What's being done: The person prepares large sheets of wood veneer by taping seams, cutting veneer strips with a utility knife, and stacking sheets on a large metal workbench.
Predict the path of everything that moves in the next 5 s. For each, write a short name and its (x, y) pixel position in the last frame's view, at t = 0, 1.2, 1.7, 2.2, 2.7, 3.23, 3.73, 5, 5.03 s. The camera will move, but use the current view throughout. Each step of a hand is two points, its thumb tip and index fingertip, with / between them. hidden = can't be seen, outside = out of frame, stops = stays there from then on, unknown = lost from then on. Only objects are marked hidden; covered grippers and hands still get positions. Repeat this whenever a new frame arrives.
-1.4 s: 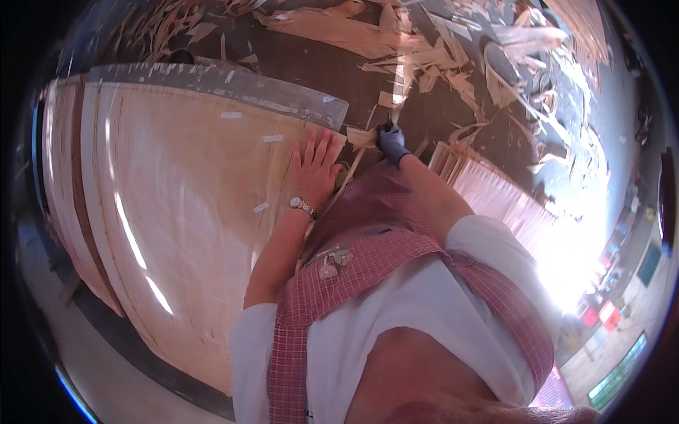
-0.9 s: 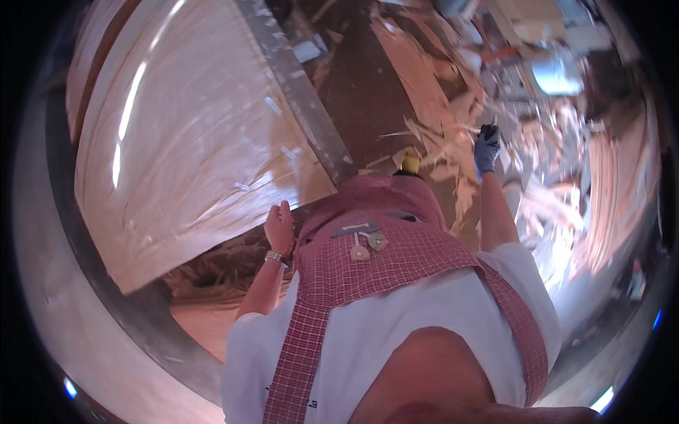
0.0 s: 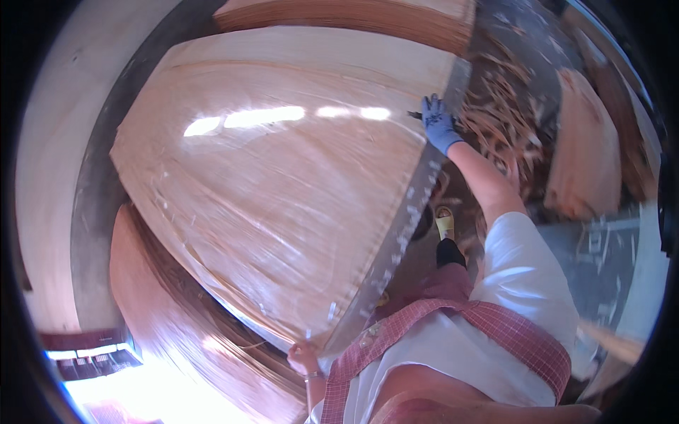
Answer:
pale taped veneer sheet: (281, 170) (306, 85) (305, 79) (307, 86) (309, 77) (307, 77) (357, 18) outside outside
utility knife: (417, 114) (397, 150) (414, 128) (420, 130) (413, 136) (397, 115) (439, 21) outside outside
left hand: (304, 342)/(298, 349) (357, 96)/(353, 98) (372, 77)/(367, 78) (381, 77)/(375, 78) (388, 77)/(374, 80) (373, 148)/(364, 148) (434, 63)/(431, 67) (395, 8)/(390, 14) (397, 6)/(392, 12)
right hand: (423, 114)/(423, 98) (398, 153)/(400, 148) (412, 131)/(416, 132) (419, 132)/(421, 131) (414, 136)/(413, 119) (394, 120)/(389, 124) (436, 23)/(436, 29) outside outside

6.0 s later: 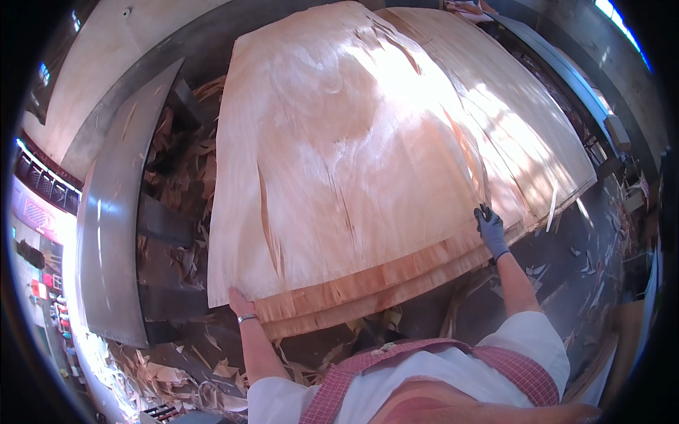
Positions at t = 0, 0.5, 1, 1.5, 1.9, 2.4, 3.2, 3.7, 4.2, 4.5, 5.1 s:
pale taped veneer sheet: (334, 159) (332, 174) (348, 234) (344, 248) (342, 245) (349, 222) (341, 166) stops
long bamboo stick: hidden hidden hidden hidden hidden hidden (482, 183) (495, 159) (461, 107) (415, 120) (229, 169)
utility knife: (485, 211) (478, 228) (476, 237) (470, 241) (467, 243) (468, 248) (502, 282) (553, 290) (493, 171) (450, 200) (276, 282)
left hand: (229, 286)/(235, 285) (251, 302)/(254, 300) (259, 309)/(267, 314) (264, 316)/(269, 322) (273, 324)/(268, 323) (258, 316)/(264, 322) (371, 275)/(357, 257) (364, 277)/(347, 262) (365, 269)/(350, 254) (307, 348)/(288, 337) (134, 378)/(136, 377)
right hand: (475, 210)/(478, 208) (473, 231)/(479, 220) (472, 236)/(477, 225) (466, 238)/(471, 226) (465, 241)/(470, 230) (465, 246)/(471, 236) (498, 278)/(503, 282) (551, 287)/(554, 292) (485, 174)/(487, 181) (447, 195)/(448, 208) (268, 266)/(272, 279)

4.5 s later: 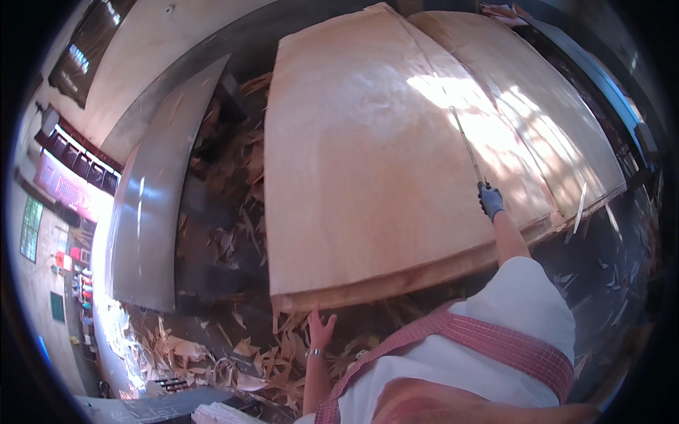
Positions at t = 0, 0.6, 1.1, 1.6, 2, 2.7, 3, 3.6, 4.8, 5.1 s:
reddish veneer sheet: hidden (109, 251) (109, 251) (109, 251) (109, 251) (109, 251) (109, 268) (102, 272) (102, 256) (98, 255)
long bamboo stick: (454, 111) (286, 143) (122, 223) (108, 237) (101, 247) (121, 254) (121, 258) (108, 250) hidden hidden
utility knife: (485, 188) (317, 251) (156, 268) (130, 275) (115, 276) (127, 287) (124, 287) (107, 284) hidden hidden
left hand: (336, 316)/(320, 305) (158, 325)/(160, 325) (83, 333)/(82, 328) (89, 308)/(88, 306) (119, 332)/(121, 336) (107, 308)/(107, 308) (110, 308)/(111, 309) (107, 289)/(111, 289) (109, 271)/(110, 271) (110, 273)/(111, 272)
right hand: (482, 183)/(483, 196) (312, 235)/(314, 248) (147, 258)/(152, 263) (125, 267)/(130, 273) (112, 271)/(115, 275) (125, 287)/(129, 286) (124, 287)/(125, 287) (109, 280)/(108, 280) (115, 286)/(117, 285) (107, 286)/(109, 283)

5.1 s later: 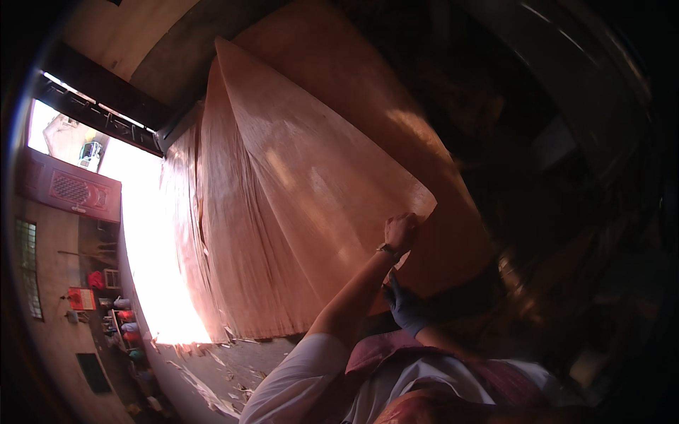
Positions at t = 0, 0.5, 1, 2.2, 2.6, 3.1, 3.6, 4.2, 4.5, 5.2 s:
reddish veneer sheet: (350, 170) (362, 161) (512, 140) (608, 70) (609, 76) (607, 70) (609, 72) (604, 78) (604, 73) (613, 70)
utility knife: hidden hidden (573, 204) (647, 115) (646, 105) (642, 114) (642, 133) (658, 149) hidden hidden
left hand: (415, 226)/(417, 222) (453, 222)/(452, 219) (459, 252)/(430, 253) (590, 147)/(586, 149) (591, 148)/(591, 152) (588, 155)/(587, 158) (585, 164)/(585, 166) (608, 140)/(604, 148) (611, 87)/(610, 88) (623, 99)/(622, 100)
right hand: (386, 292)/(392, 275) (411, 275)/(416, 269) (568, 211)/(566, 215) (648, 115)/(648, 115) (645, 105)/(644, 104) (641, 112)/(639, 111) (641, 133)/(643, 133) (657, 146)/(657, 148) (636, 143)/(635, 139) (632, 134)/(629, 129)

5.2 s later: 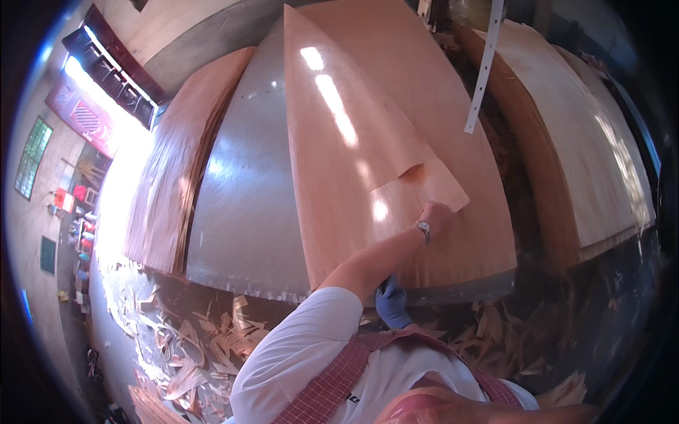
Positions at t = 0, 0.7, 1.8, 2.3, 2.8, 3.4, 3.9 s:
reddish veneer sheet: (387, 159) (450, 158) (606, 155) (620, 161) (607, 167) (603, 168) (600, 192)
utility knife: hidden hidden (644, 208) (646, 202) (634, 224) (628, 227) (627, 224)
left hand: (439, 217)/(438, 217) (517, 264)/(508, 259) (544, 219)/(545, 223) (579, 224)/(577, 228) (571, 239)/(571, 240) stops
right hand: (378, 281)/(386, 271) (479, 251)/(469, 250) (642, 204)/(640, 204) (646, 201)/(643, 201) (633, 222)/(632, 220) (627, 222)/(627, 221) (626, 221)/(626, 217)

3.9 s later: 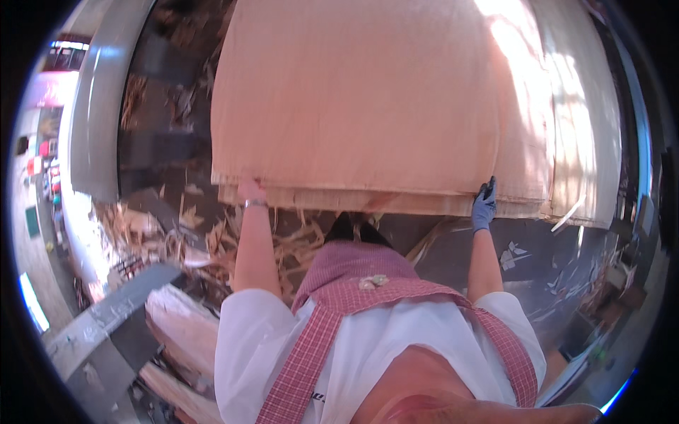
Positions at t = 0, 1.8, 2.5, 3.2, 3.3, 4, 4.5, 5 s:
reddish veneer sheet: (366, 95) (391, 80) outside stops
long bamboo stick: hidden hidden (564, 132) (216, 83) (169, 95) (61, 149) (52, 156) (65, 161)
utility knife: (487, 190) (472, 205) hidden hidden hidden (89, 192) (73, 188) hidden
left hand: (239, 173)/(242, 174) (260, 175)/(251, 171) (335, 202)/(332, 174) (216, 290)/(215, 286) (191, 283)/(193, 283) (145, 284)/(148, 286) (88, 250)/(88, 250) (92, 254)/(94, 254)
right hand: (481, 182)/(490, 175) (472, 207)/(486, 203) (531, 254)/(533, 258) (284, 99)/(283, 114) (224, 102)/(226, 115) (83, 181)/(87, 186) (69, 180)/(71, 184) (72, 179)/(74, 177)

